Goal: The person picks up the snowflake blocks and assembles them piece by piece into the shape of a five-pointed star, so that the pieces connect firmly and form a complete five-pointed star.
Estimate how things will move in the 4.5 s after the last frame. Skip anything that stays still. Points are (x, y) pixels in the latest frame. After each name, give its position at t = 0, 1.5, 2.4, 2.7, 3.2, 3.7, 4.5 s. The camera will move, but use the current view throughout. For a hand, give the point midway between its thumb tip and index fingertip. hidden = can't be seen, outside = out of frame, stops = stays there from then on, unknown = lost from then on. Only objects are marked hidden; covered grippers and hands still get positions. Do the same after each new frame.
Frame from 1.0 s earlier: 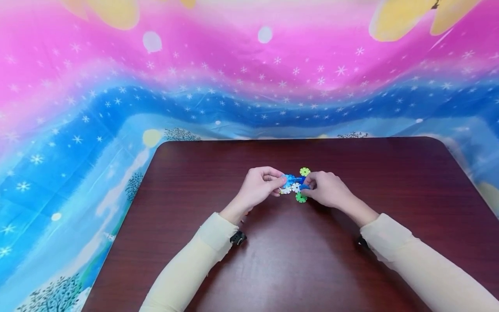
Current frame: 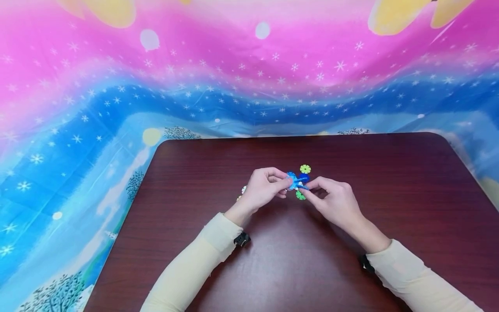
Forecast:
light blue snowflake block cluster: (293, 181) (275, 191) (266, 203) stops
blue snowflake block: (302, 187) (280, 195) (267, 209) hidden hidden hidden hidden
green snowflake block: (300, 195) (301, 194) (302, 195) (305, 189) (311, 186) (312, 185) (301, 184)
left hand: (294, 181) (276, 188) (265, 197) (276, 189) (290, 190) (292, 186) (296, 182)
right hand: (306, 192) (307, 195) (306, 195) (310, 191) (316, 188) (317, 187) (308, 188)

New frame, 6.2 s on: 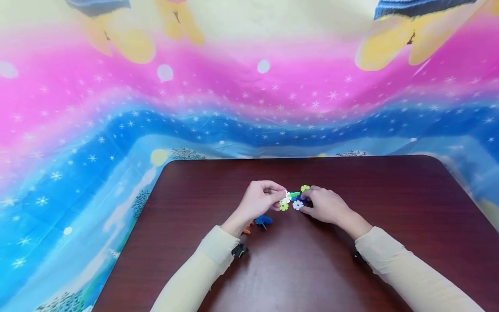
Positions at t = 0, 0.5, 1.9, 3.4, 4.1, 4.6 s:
white snowflake block: (298, 205) (299, 208) (297, 198) (288, 201) stops
dark blue snowflake block: hidden hidden hidden (308, 198) (301, 187) (299, 191)
right hand: (303, 205) (303, 209) (302, 201) (309, 199) (304, 186) (302, 189)

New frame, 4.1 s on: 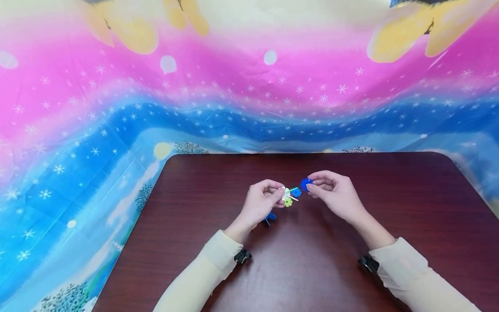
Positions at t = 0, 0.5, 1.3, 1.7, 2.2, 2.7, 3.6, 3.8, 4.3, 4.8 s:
light blue snowflake block cluster: (271, 218) (271, 218) (271, 218) (271, 218) (271, 218) (265, 215) (297, 194) (299, 194) (304, 188) (302, 186)
green snowflake block: (293, 190) (294, 192) (292, 195) (293, 196) (275, 190) (265, 187) (281, 199) (282, 201) (288, 204) (285, 206)
white snowflake block: (285, 194) (286, 196) (285, 200) (286, 200) (268, 195) (258, 194) (272, 202) (273, 204) (279, 206) (278, 211)
white snowflake block: (294, 198) (295, 201) (293, 205) (294, 205) (276, 199) (268, 196) (281, 208) (282, 210) (288, 212) (287, 214)
dark blue snowflake block: (306, 185) (304, 188) (299, 191) (300, 192) (282, 186) (271, 182) (289, 196) (291, 199) stops
left hand: (288, 190) (289, 192) (287, 195) (288, 195) (271, 192) (260, 189) (277, 198) (278, 199) (284, 201) (292, 199)
right hand: (310, 183) (308, 186) (303, 191) (303, 191) (292, 191) (274, 216) (311, 199) (312, 198) (311, 191) (309, 189)

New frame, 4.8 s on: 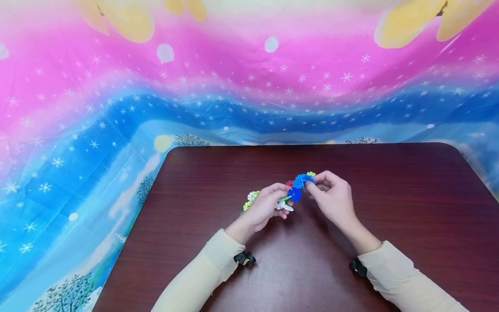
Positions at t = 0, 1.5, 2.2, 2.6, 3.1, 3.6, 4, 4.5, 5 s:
light blue snowflake block cluster: (304, 180) (300, 179) (298, 180) (292, 176) (285, 173) (285, 172) (285, 170) (286, 168) (285, 175)
white snowflake block: (280, 205) (281, 205) hidden hidden hidden (271, 200) (273, 202) (276, 206) (279, 209)
white snowflake block: (288, 208) (288, 208) (287, 208) (283, 205) (275, 202) (277, 201) (278, 200) (281, 200) (289, 206)
dark blue snowflake block: (295, 195) (297, 196) (296, 196) (289, 194) (282, 189) (283, 189) (284, 188) (286, 187) (289, 193)
yellow-green snowflake block: (311, 174) (311, 174) (311, 174) (311, 174) (311, 174) (313, 178) (308, 179) (305, 184) (301, 186)
left hand: (293, 192) (296, 196) (296, 193) (290, 190) (282, 183) (285, 179) (287, 178) (289, 176) (293, 179)
right hand: (311, 182) (307, 185) (304, 183) (310, 167) (314, 175) (315, 179) (311, 178) (308, 183) (305, 184)

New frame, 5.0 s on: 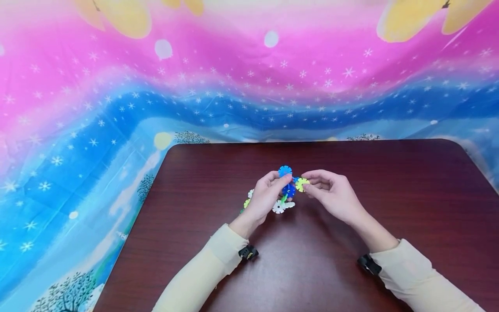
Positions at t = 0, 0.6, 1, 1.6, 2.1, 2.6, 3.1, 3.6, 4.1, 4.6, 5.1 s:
light blue snowflake block cluster: (285, 173) (284, 177) (271, 177) (221, 175) (221, 176) (240, 176) (267, 183) (272, 184) stops
green snowflake block: (284, 199) (285, 203) (270, 202) (221, 197) (223, 197) (251, 198) (283, 207) (291, 208) (292, 208) (291, 210) (290, 212)
white snowflake block: (279, 207) (280, 212) (265, 212) (217, 206) (219, 207) (250, 208) (284, 218) (292, 218) (294, 218) (292, 220) (290, 222)
white snowflake block: (289, 205) (291, 210) (275, 210) (227, 202) (228, 202) (258, 201) (292, 209) (300, 209) (301, 209) (299, 212) (299, 214)
dark blue snowflake block: (289, 191) (289, 196) (275, 195) (225, 189) (226, 190) (251, 189) (281, 198) (289, 198) stops
yellow-green snowflake block: (302, 185) (300, 187) (287, 188) (235, 182) (234, 182) (256, 179) (287, 186) (292, 185) stops
white and yellow snowflake block cluster: (251, 194) (251, 194) (251, 194) (251, 194) (255, 194) (273, 178) (293, 172) (296, 171) (300, 169) (300, 171) (302, 174)
left hand: (294, 177) (296, 181) (281, 184) (224, 182) (226, 183) (253, 179) (283, 184) (288, 185) stops
right hand: (306, 182) (304, 184) (297, 184) (272, 188) (262, 191) (282, 180) (304, 176) (307, 177) stops

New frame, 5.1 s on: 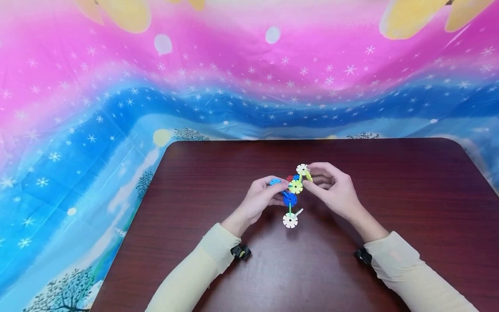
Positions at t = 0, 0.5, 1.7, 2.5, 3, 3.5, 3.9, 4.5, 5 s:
light blue snowflake block cluster: (276, 182) (276, 184) (276, 186) (254, 178) (267, 191) (268, 191) (272, 194) (282, 203) (285, 204)
green snowflake block: (290, 210) (290, 210) (294, 208) (274, 198) (278, 202) (284, 203) (291, 203) (299, 210) (301, 212)
white snowflake block: (290, 220) (290, 220) (294, 218) (276, 209) (284, 212) (290, 211) (298, 210) (307, 217) (309, 219)
white snowflake block: (299, 212) (298, 213) (301, 211) (283, 198) (288, 202) (293, 200) (300, 199) (306, 205) (309, 208)
dark blue snowflake block: (290, 199) (290, 200) (293, 199) (272, 189) (275, 193) (280, 194) (287, 195) (292, 202) (294, 204)
yellow-green snowflake block: (296, 186) (297, 187) (297, 185) (275, 176) (275, 180) (278, 180) (282, 181) hidden hidden
white and yellow snowflake block cluster: (303, 172) (307, 173) (310, 172) (285, 164) (283, 167) (283, 165) (287, 164) (284, 171) (286, 172)
left hand: (292, 185) (295, 186) (298, 186) (275, 176) (275, 177) (281, 174) (286, 175) (295, 175) (298, 178)

